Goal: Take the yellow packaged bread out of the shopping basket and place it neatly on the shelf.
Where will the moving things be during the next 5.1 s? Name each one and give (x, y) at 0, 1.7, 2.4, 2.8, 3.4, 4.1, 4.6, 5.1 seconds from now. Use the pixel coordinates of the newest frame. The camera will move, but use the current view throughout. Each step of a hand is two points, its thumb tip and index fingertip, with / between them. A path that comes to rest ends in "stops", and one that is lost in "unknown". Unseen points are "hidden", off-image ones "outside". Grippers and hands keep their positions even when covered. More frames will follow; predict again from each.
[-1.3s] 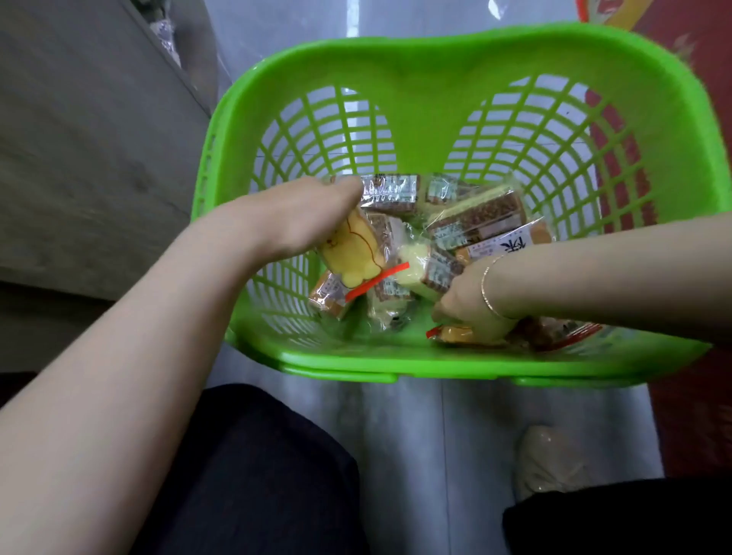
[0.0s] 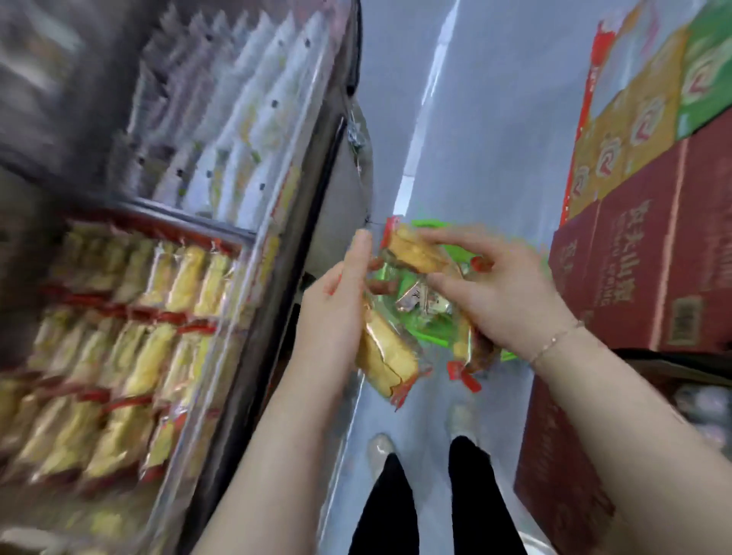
yellow bread in red-edged wrapper: (387, 355) hidden outside outside outside outside hidden hidden
yellow bread in red-edged wrapper: (471, 341) (128, 450) (101, 439) (37, 499) (50, 435) (99, 482) (108, 470) (94, 459)
yellow bread in red-edged wrapper: (419, 249) (12, 516) stops
left hand: (376, 232)/(400, 262) (82, 464)/(64, 451) (86, 433)/(52, 468) outside/(52, 465) outside (101, 514)/(88, 473) (132, 463)/(66, 480) (83, 455)/(37, 478)
right hand: (429, 275)/(412, 232) (149, 426)/(118, 404) (93, 439)/(135, 386) (86, 522)/(32, 511) (91, 444)/(89, 430) (97, 486)/(77, 469) (122, 458)/(90, 460) (108, 466)/(111, 458)

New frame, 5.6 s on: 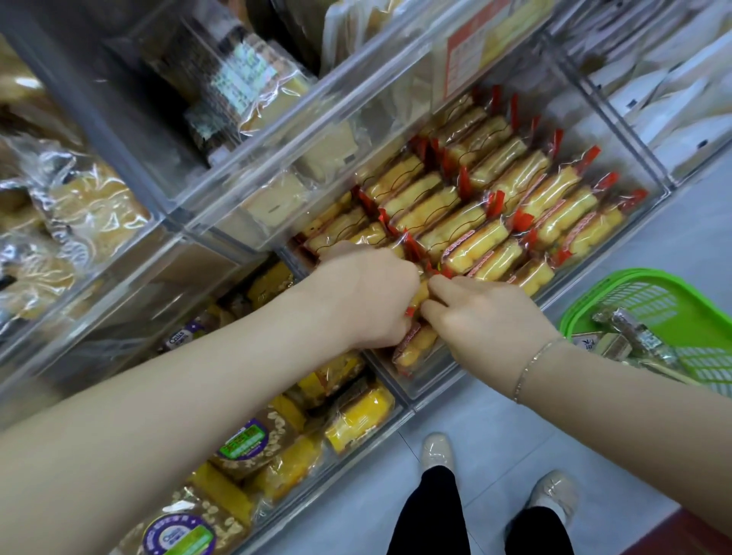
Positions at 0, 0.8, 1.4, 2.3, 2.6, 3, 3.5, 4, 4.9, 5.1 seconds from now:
yellow bread in red-edged wrapper: hidden (341, 353) (435, 322) (505, 251) (497, 276) (438, 361) (436, 354) (445, 355) stops
left hand: (411, 297)/(388, 294) (433, 333)/(403, 307) (401, 207)/(438, 257) (454, 351)/(418, 336) (428, 319)/(397, 315) (419, 318)/(397, 305) (428, 323)/(397, 315) (429, 360)/(415, 314) (371, 285)/(366, 294) (367, 289)/(371, 297)
right hand: (478, 340)/(459, 336) (453, 322)/(441, 317) (460, 335)/(409, 326) (521, 270)/(509, 217) (515, 299)/(506, 249) (454, 342)/(421, 329) (451, 332)/(437, 323) (451, 305)/(441, 294) (432, 340)/(422, 338) (413, 321)/(390, 315)

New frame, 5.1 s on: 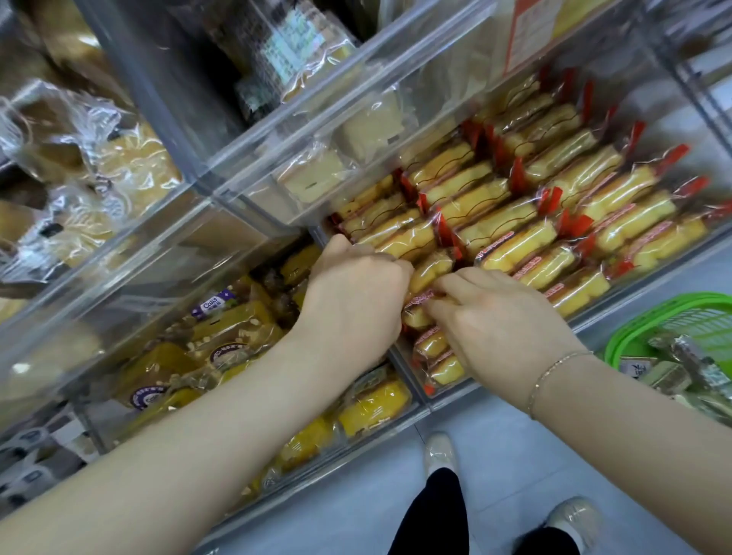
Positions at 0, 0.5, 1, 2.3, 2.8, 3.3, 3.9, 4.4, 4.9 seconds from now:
left hand: (396, 278)/(400, 286) (397, 277)/(403, 285) (402, 280)/(394, 226) (402, 207)/(364, 170) (403, 198)/(372, 167) (407, 188)/(371, 160) (492, 174)/(436, 140) (530, 185)/(477, 138) (599, 240)/(553, 191)
right hand: (441, 317)/(418, 308) (422, 249)/(398, 241) (441, 250)/(426, 244) (428, 200)/(405, 159) (436, 164)/(420, 137) (471, 168)/(436, 127) (511, 134)/(490, 112) (565, 147)/(534, 119) (643, 199)/(607, 182)

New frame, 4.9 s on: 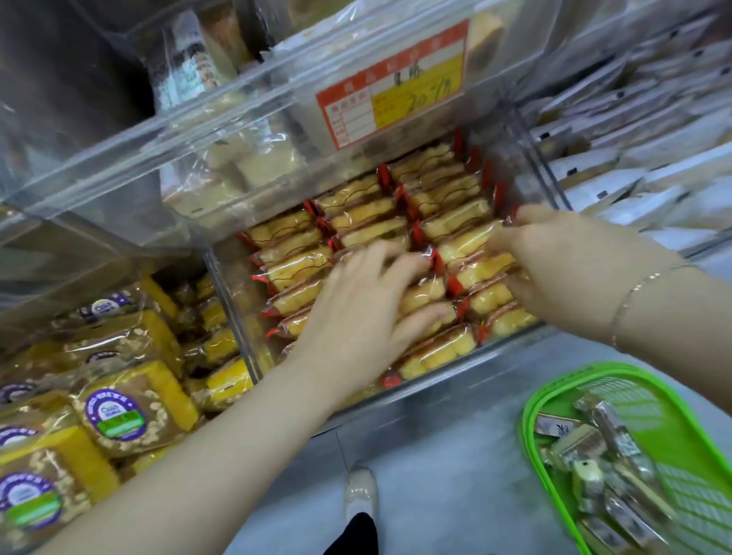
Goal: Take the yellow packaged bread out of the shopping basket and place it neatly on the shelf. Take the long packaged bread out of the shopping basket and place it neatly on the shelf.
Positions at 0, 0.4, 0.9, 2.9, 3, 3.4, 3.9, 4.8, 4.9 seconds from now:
long bread in clear wrapper: hidden hidden hidden (597, 507) (599, 502) (593, 476) (620, 459) hidden hidden
long bread in clear wrapper: hidden hidden hidden (575, 479) (577, 478) (572, 459) (587, 461) hidden hidden
long bread in clear wrapper: hidden hidden hidden hidden (629, 531) (604, 523) (625, 516) outside outside
left hand: (451, 302)/(431, 250) (423, 359)/(433, 316) (361, 378)/(351, 364) (602, 500)/(596, 482) (607, 501)/(597, 481) (619, 473)/(603, 465) (630, 443)/(620, 453) unknown
right hand: (505, 271)/(482, 250) (475, 317)/(461, 291) (423, 321)/(421, 308) unknown

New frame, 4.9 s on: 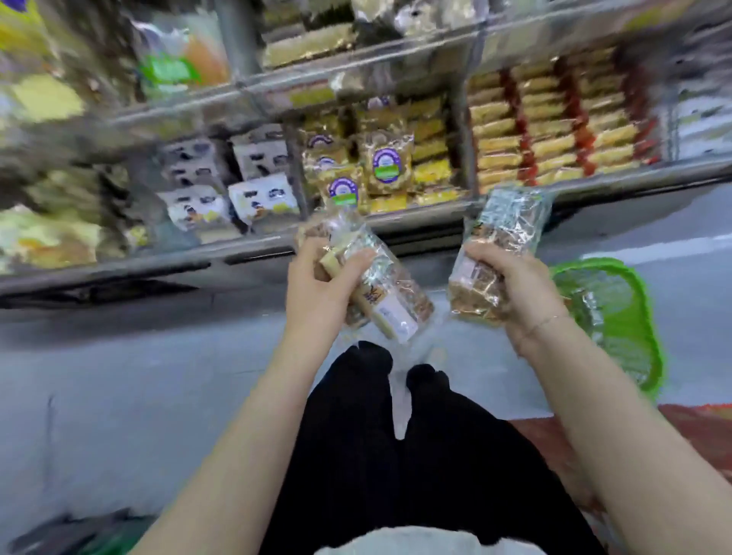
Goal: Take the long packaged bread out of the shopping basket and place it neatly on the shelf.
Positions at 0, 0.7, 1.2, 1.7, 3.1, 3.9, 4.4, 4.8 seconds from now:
long bread in clear wrapper: (383, 288) (31, 218) outside outside outside outside outside outside
long bread in clear wrapper: (329, 238) outside outside hidden outside outside outside outside
long bread in clear wrapper: (498, 252) (106, 177) outside outside outside stops
left hand: (371, 250)/(349, 260) (15, 189)/(34, 181) outside outside outside outside outside outside
right hand: (462, 250)/(466, 248) (73, 213)/(93, 195) outside outside outside outside outside outside

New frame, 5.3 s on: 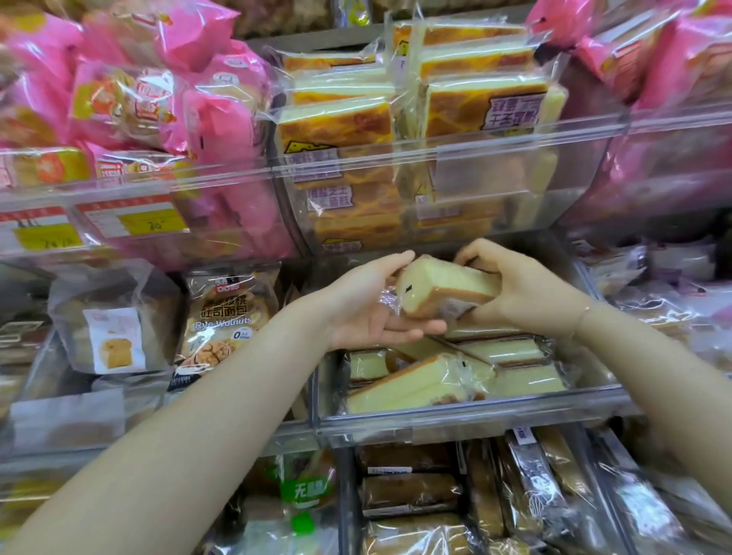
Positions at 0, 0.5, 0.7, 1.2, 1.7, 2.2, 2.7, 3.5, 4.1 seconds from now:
long bread in clear wrapper: (448, 289) (485, 308) (481, 301) (494, 258) (471, 314) (470, 306) (477, 301) hidden hidden
long bread in clear wrapper: (452, 357) (452, 357) (452, 357) (452, 357) (452, 357) (452, 357) (442, 345) (457, 300) (473, 315)
left hand: (417, 255)/(436, 285) (451, 317)/(445, 281) (463, 308)/(451, 262) (454, 296)/(447, 247) (450, 338)/(420, 274) (459, 328)/(428, 267) (410, 348)/(429, 314) (458, 292)/(448, 301) (466, 345)/(453, 286)
right hand: (458, 321)/(452, 271) (498, 326)/(475, 292) (497, 326)/(485, 286) (517, 275)/(517, 228) (515, 311)/(500, 276) (504, 306)/(493, 265) (459, 366)/(448, 333) (482, 296)/(476, 293) (491, 332)/(472, 290)

